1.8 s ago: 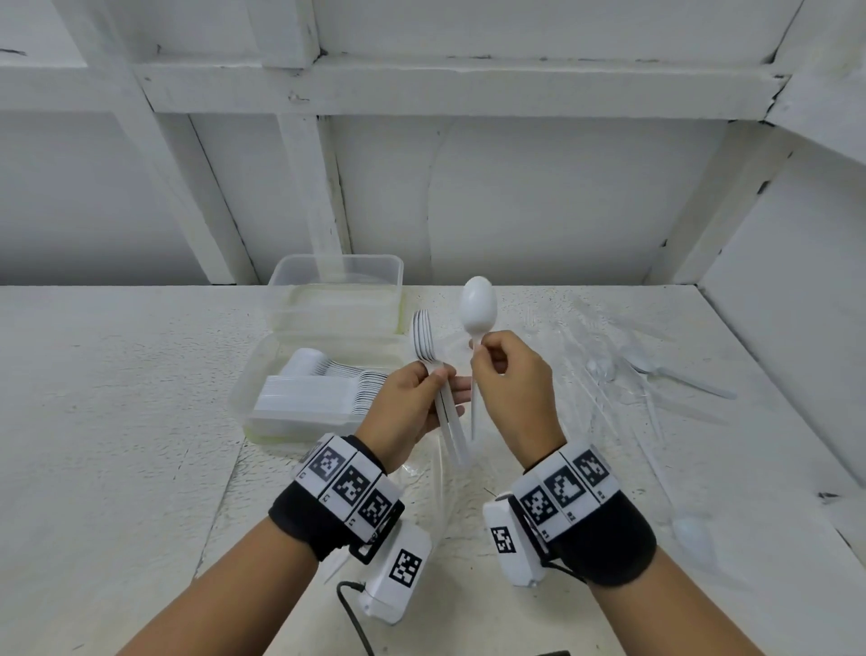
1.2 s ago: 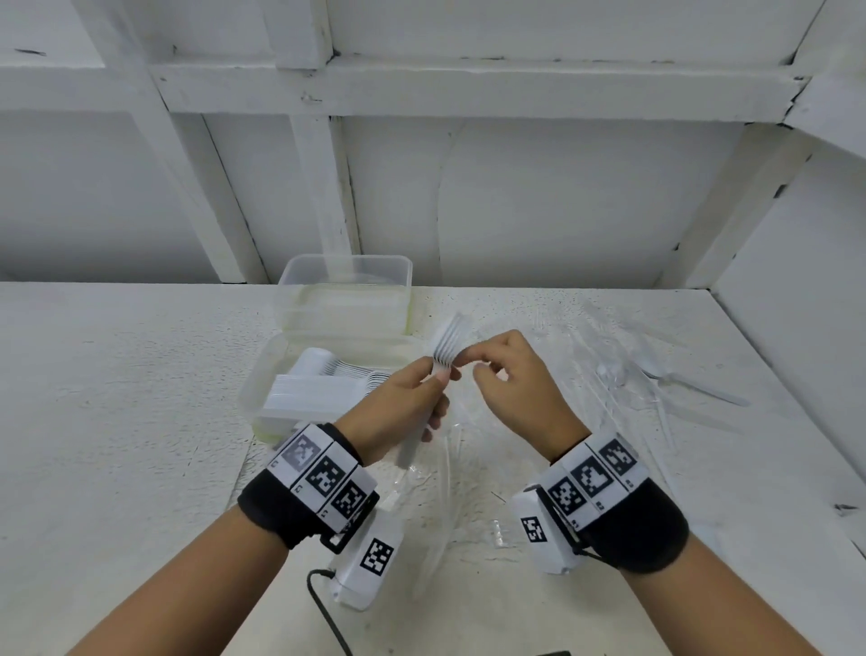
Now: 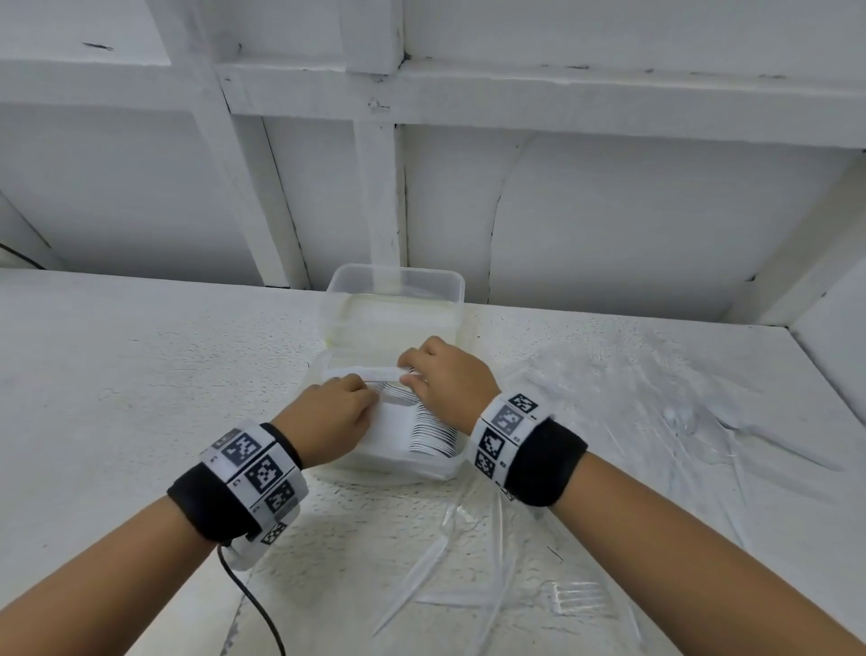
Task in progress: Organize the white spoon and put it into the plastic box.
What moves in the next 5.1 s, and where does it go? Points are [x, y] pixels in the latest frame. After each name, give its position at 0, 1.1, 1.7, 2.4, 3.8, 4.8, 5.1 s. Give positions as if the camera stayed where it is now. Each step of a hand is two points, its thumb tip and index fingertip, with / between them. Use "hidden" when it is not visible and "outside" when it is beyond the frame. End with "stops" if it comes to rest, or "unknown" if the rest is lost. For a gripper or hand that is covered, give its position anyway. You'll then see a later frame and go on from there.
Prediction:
white plastic spoon: [735, 525] [735, 525] [735, 525] [735, 525] [760, 492] [635, 408] [643, 414]
white plastic spoon: [769, 437] [769, 437] [769, 437] [769, 437] hidden [762, 429] [738, 436]
left hand: [373, 401]/[374, 399] [303, 378]/[306, 363] [428, 372]/[436, 359] [699, 543]/[698, 533] [741, 493]/[721, 492] [633, 409]/[622, 427] [641, 416]/[632, 435]
right hand: [402, 370]/[398, 359] [406, 387]/[399, 392] [547, 378]/[529, 374] [766, 588]/[765, 558] [767, 498]/[771, 491] [766, 434]/[769, 451] [739, 448]/[775, 476]

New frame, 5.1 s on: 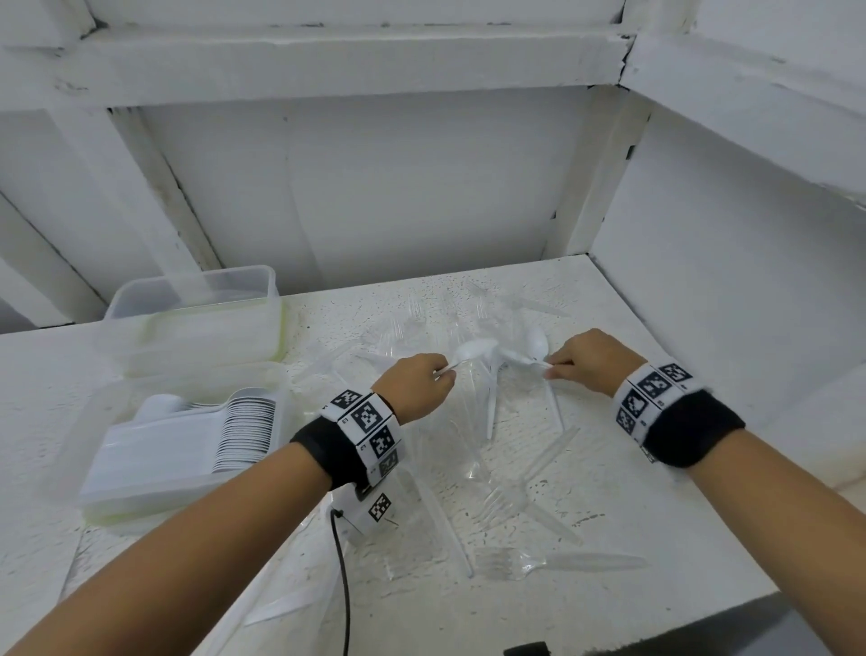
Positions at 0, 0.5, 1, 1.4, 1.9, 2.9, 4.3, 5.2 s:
white plastic spoon: [451, 365] [467, 352] [425, 342] [412, 347] [484, 385] [444, 364] [360, 379] [306, 395]
white plastic spoon: [537, 361] [517, 366] [465, 373] [426, 355] hidden hidden hidden hidden
white plastic spoon: [549, 381] [549, 381] [507, 333] [545, 364] [553, 319] [564, 313] [552, 319] hidden
left hand: [451, 367]/[442, 388] [479, 360]/[477, 376] [453, 346]/[456, 355] [432, 356]/[438, 357] [477, 393]/[468, 410] [440, 393]/[431, 410] [372, 410]/[382, 409] [304, 394]/[337, 418]
right hand: [543, 371]/[569, 387] [518, 370]/[516, 375] [513, 341]/[505, 350] [544, 356]/[564, 378] [549, 338]/[547, 344] [567, 325]/[555, 329] [529, 329]/[525, 339] [410, 331]/[422, 356]

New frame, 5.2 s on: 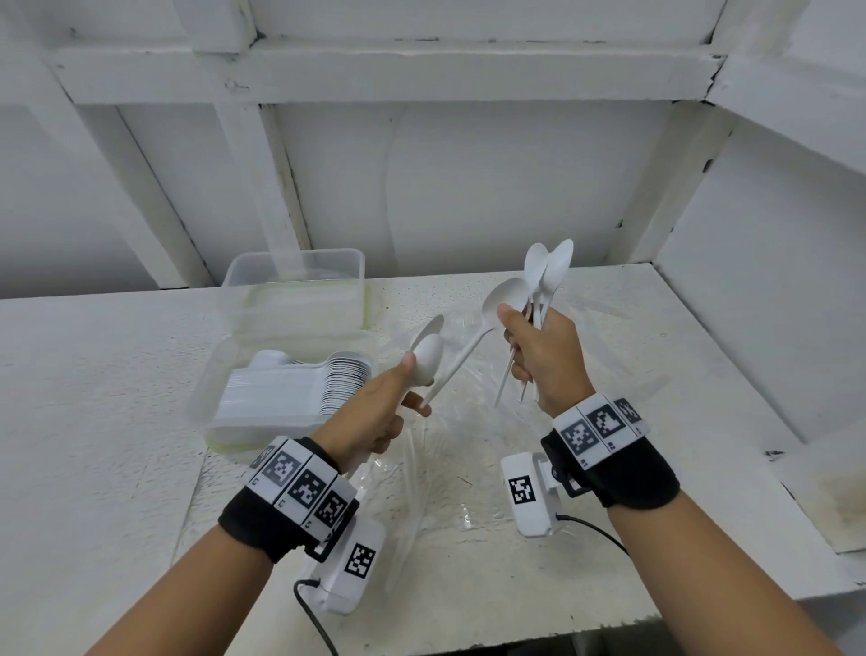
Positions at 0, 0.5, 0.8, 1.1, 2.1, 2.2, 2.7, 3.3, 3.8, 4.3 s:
white plastic spoon: [411, 354] [384, 357] [401, 359] [396, 370] hidden hidden hidden hidden hidden hidden
bunch of white spoons: [532, 308] [508, 324] [482, 353] [487, 354] [467, 369] [456, 376] [452, 381] [441, 377] [428, 393] [418, 401]
left hand: [410, 353]/[431, 380] [402, 382]/[403, 388] [417, 375]/[418, 382] [407, 374]/[430, 385] [431, 400]/[456, 417] [435, 404]/[458, 420] [431, 387]/[454, 405] [421, 376]/[442, 379] [428, 386]/[450, 396] [426, 388]/[434, 394]
right hand: [504, 307]/[516, 329] [478, 333]/[486, 347] [450, 357]/[453, 363] [465, 349]/[473, 366] [450, 357]/[454, 353] [445, 361]/[450, 357] [453, 362]/[469, 347] [441, 370]/[442, 370] [433, 376]/[420, 362] [457, 361]/[451, 359]

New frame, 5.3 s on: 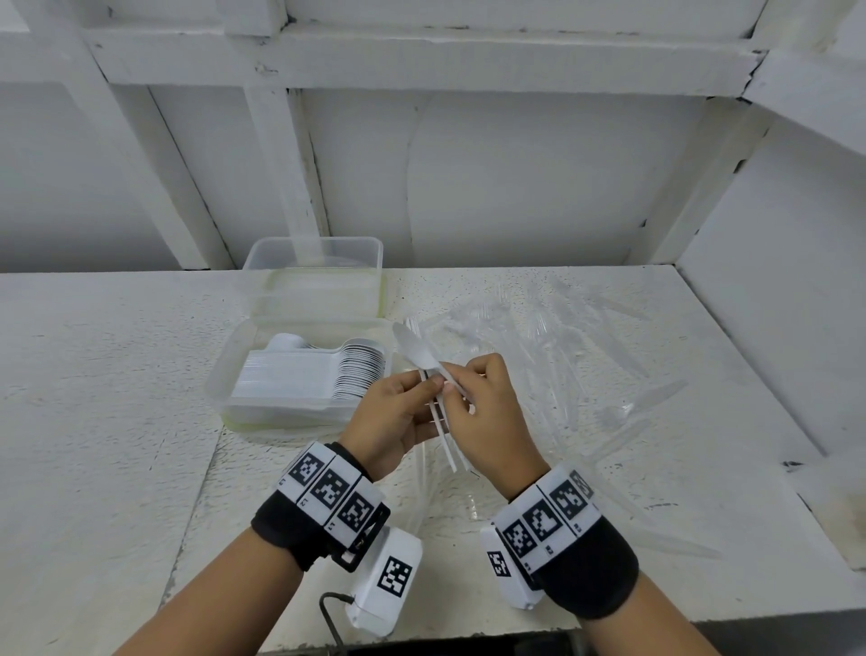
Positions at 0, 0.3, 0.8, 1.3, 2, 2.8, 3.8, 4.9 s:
bunch of white spoons: [433, 388] [430, 388] [427, 382] [410, 403] [374, 415] [347, 415] [316, 308] [314, 353]
left hand: [443, 379]/[461, 381] [438, 376]/[448, 376] [436, 379]/[448, 387] [417, 405]/[430, 417] [385, 413]/[370, 441] [365, 388]/[369, 411] [299, 363]/[309, 364] [285, 359]/[291, 361]
right hand: [446, 376]/[430, 358] [470, 365]/[468, 332] [443, 384]/[437, 354] [450, 366]/[441, 342] [386, 418]/[383, 401] [379, 395]/[370, 385] [346, 301]/[345, 291] [341, 341]/[344, 336]

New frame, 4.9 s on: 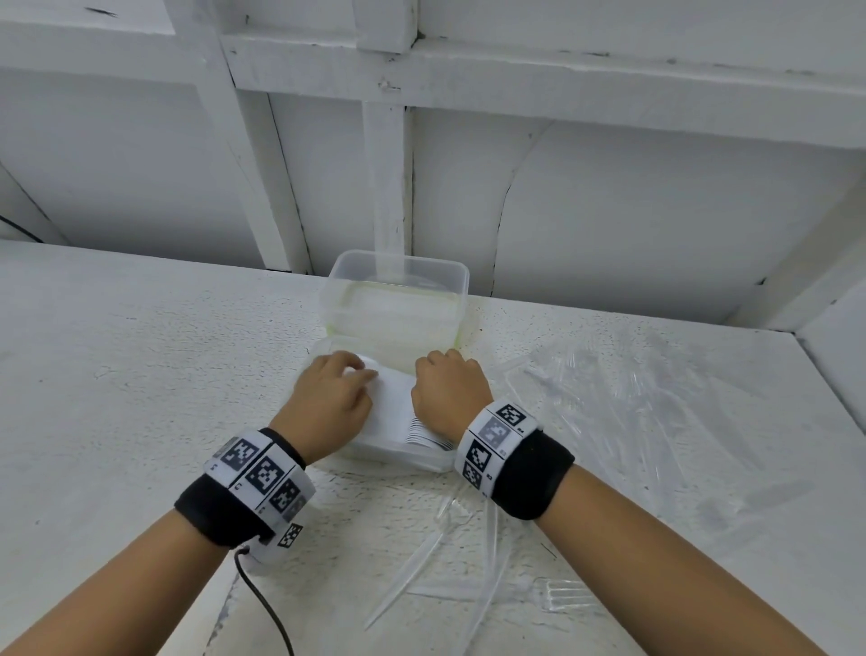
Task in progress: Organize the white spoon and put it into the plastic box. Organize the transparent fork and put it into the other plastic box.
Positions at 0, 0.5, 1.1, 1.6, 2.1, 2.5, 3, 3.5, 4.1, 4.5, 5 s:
transparent plastic fork: [503, 592] [503, 592] [503, 592] [503, 592] [503, 592] [503, 592] [524, 584] [523, 495] hidden hidden hidden
transparent plastic fork: [415, 561] [415, 561] [415, 561] [423, 558] [432, 555] [440, 529] hidden hidden hidden hidden hidden
transparent plastic fork: hidden hidden hidden hidden outside outside outside outside [827, 612] outside hidden
bunch of transparent forks: hidden hidden hidden hidden hidden hidden hidden hidden [560, 526] [559, 548] [596, 450]
left hand: [364, 390]/[365, 387] [300, 369]/[307, 355] [307, 365]/[312, 343] [446, 508]/[422, 495] [450, 531]/[429, 544] [455, 523]/[451, 530] [525, 583]/[513, 578] [542, 505]/[526, 526] [571, 521]/[576, 538] [570, 558]/[583, 535] [636, 460]/[615, 452]
right hand: [421, 375]/[421, 368] [413, 375]/[411, 372] [448, 359]/[438, 348] [562, 513]/[551, 498] [509, 557]/[491, 530] [524, 547]/[541, 556] [699, 555]/[693, 545] [710, 647]/outside [712, 556]/[691, 530] [749, 536]/[760, 540] [717, 476]/[713, 499]

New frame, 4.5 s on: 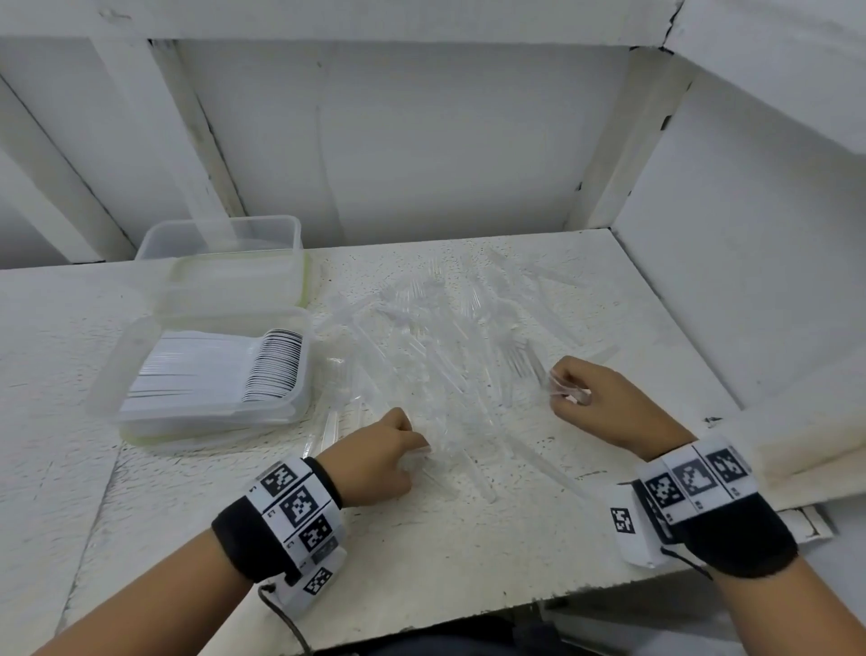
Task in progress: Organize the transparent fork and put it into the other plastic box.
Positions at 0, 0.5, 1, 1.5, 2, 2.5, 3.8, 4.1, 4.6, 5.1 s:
bunch of transparent forks: [413, 457] [387, 356] [321, 356] [332, 369] [341, 360] [347, 356] [342, 351] [352, 360] [340, 339] [346, 334]
bunch of transparent forks: hidden [532, 344] [412, 312] [400, 288] [408, 295] [399, 299] [415, 283] [402, 287] stops
left hand: [421, 462]/[435, 440] [420, 355]/[407, 354] [358, 326]/[360, 335] [333, 323]/[363, 347] [357, 343]/[370, 342] [354, 342]/[374, 338] [327, 324]/[353, 331] [355, 333]/[361, 348] [346, 336]/[364, 351] [357, 334]/[361, 343]
right hand: [554, 399]/[559, 399] [510, 354]/[507, 374] [387, 328]/[388, 352] [377, 304]/[388, 325] [384, 309]/[394, 330] [369, 318]/[384, 334] [395, 306]/[401, 325] [384, 311]/[388, 331] [382, 311]/[401, 333] [356, 296]/[369, 322]

